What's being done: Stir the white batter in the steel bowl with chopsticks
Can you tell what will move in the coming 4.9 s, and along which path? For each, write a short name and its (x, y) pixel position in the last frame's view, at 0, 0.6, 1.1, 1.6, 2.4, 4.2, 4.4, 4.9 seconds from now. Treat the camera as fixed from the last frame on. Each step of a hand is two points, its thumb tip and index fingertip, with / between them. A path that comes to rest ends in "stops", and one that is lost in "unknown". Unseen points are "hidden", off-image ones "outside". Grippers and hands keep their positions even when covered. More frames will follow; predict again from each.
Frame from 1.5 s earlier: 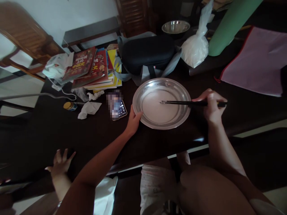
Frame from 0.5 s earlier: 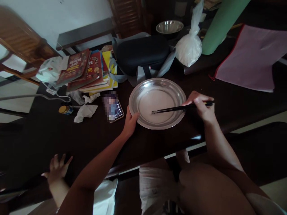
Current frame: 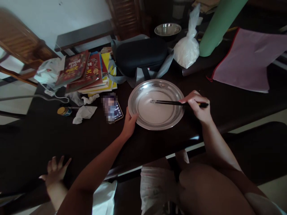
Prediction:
pair of black chopsticks: (180, 103) (183, 108) (179, 104) (187, 103) (187, 106) (184, 103) (182, 106) (188, 104)
right hand: (188, 100)/(183, 105) (193, 98)/(185, 106) (188, 100)/(182, 105) (199, 94)/(188, 102) (199, 94)/(189, 104) (194, 96)/(186, 104) (192, 98)/(185, 105) (201, 93)/(191, 102)

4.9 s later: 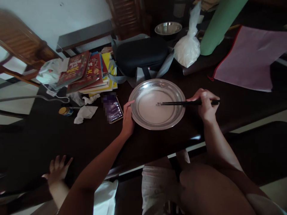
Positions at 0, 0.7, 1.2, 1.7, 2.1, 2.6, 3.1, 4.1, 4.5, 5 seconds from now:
pair of black chopsticks: (188, 103) (188, 104) (181, 107) (185, 103) (188, 106) (180, 105) (188, 105) (186, 103) (188, 104) (183, 108)
right hand: (201, 92)/(191, 102) (200, 93)/(189, 101) (192, 97)/(184, 103) (197, 95)/(187, 102) (199, 94)/(188, 102) (188, 98)/(183, 104) (202, 92)/(190, 102) (198, 94)/(188, 102) (201, 92)/(191, 102) (194, 97)/(185, 105)

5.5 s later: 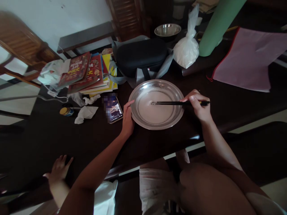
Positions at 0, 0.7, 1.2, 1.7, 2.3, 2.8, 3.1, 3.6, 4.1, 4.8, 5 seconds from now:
pair of black chopsticks: (181, 103) (179, 105) (187, 104) (182, 108) (187, 105) (180, 108) (186, 107) (178, 105) (186, 104) (186, 103) (181, 107)
right hand: (190, 97)/(183, 103) (188, 99)/(182, 104) (201, 93)/(190, 102) (192, 97)/(184, 105) (201, 92)/(190, 102) (190, 98)/(183, 105) (197, 93)/(188, 104) (185, 100)/(181, 105) (199, 93)/(189, 101) (197, 94)/(188, 102) (193, 96)/(186, 105)

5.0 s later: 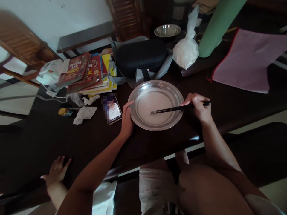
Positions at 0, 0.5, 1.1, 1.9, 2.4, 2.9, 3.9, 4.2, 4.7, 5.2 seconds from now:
right hand: (193, 97)/(185, 106) (189, 98)/(183, 105) (193, 97)/(185, 104) (187, 100)/(181, 106) (197, 94)/(187, 103) (195, 95)/(186, 103) (199, 94)/(188, 101) (197, 94)/(188, 101) (191, 97)/(183, 105) (191, 97)/(184, 103)

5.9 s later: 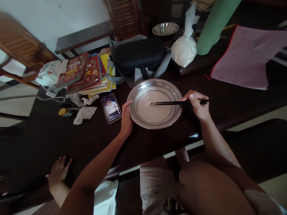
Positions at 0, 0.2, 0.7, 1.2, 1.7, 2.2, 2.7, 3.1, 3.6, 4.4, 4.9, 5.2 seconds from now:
pair of black chopsticks: (179, 103) (184, 106) (179, 103) (185, 105) (179, 106) (180, 102) (183, 106) (182, 107) (179, 102) (184, 103) (179, 106) (182, 106)
right hand: (189, 95)/(183, 102) (196, 92)/(187, 102) (188, 96)/(183, 103) (198, 91)/(188, 101) (188, 96)/(181, 103) (191, 94)/(183, 101) (195, 93)/(186, 102) (194, 94)/(185, 103) (188, 95)/(183, 102) (196, 91)/(187, 100) (189, 96)/(182, 104) (194, 94)/(185, 103)

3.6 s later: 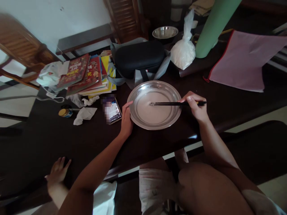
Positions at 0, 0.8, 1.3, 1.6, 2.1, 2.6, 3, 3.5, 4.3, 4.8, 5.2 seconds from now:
pair of black chopsticks: (178, 104) (183, 105) (178, 108) (181, 108) (177, 104) (185, 106) (182, 108) (177, 105) (182, 104) (181, 107) (178, 107)
right hand: (187, 97)/(182, 103) (195, 93)/(186, 102) (188, 97)/(181, 105) (192, 96)/(184, 105) (187, 97)/(181, 104) (198, 93)/(188, 102) (194, 94)/(185, 104) (186, 98)/(180, 104) (193, 94)/(184, 101) (192, 94)/(184, 102) (188, 97)/(181, 104)

